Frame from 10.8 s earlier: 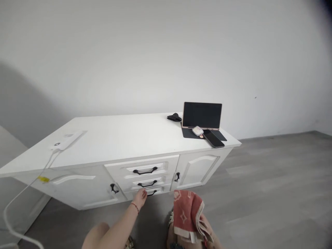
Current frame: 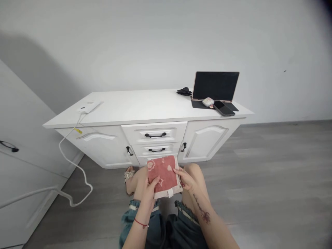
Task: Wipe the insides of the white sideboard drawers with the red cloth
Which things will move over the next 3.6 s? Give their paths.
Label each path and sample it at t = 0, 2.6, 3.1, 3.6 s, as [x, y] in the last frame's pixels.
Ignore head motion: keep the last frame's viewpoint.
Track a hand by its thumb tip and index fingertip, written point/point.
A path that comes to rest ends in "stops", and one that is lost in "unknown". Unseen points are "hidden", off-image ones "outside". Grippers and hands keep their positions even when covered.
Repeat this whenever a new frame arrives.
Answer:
red patterned cloth: [163, 176] [180, 170] [205, 188] hidden
white drawer with black handle: [155, 133] [154, 135] [154, 151] [155, 160]
left hand: [160, 175]/[156, 170] [155, 140]/[151, 143] [153, 160]/[153, 160] [153, 173]/[154, 171]
right hand: [172, 171]/[169, 166] [186, 163]/[183, 160] [183, 178]/[186, 174] unknown

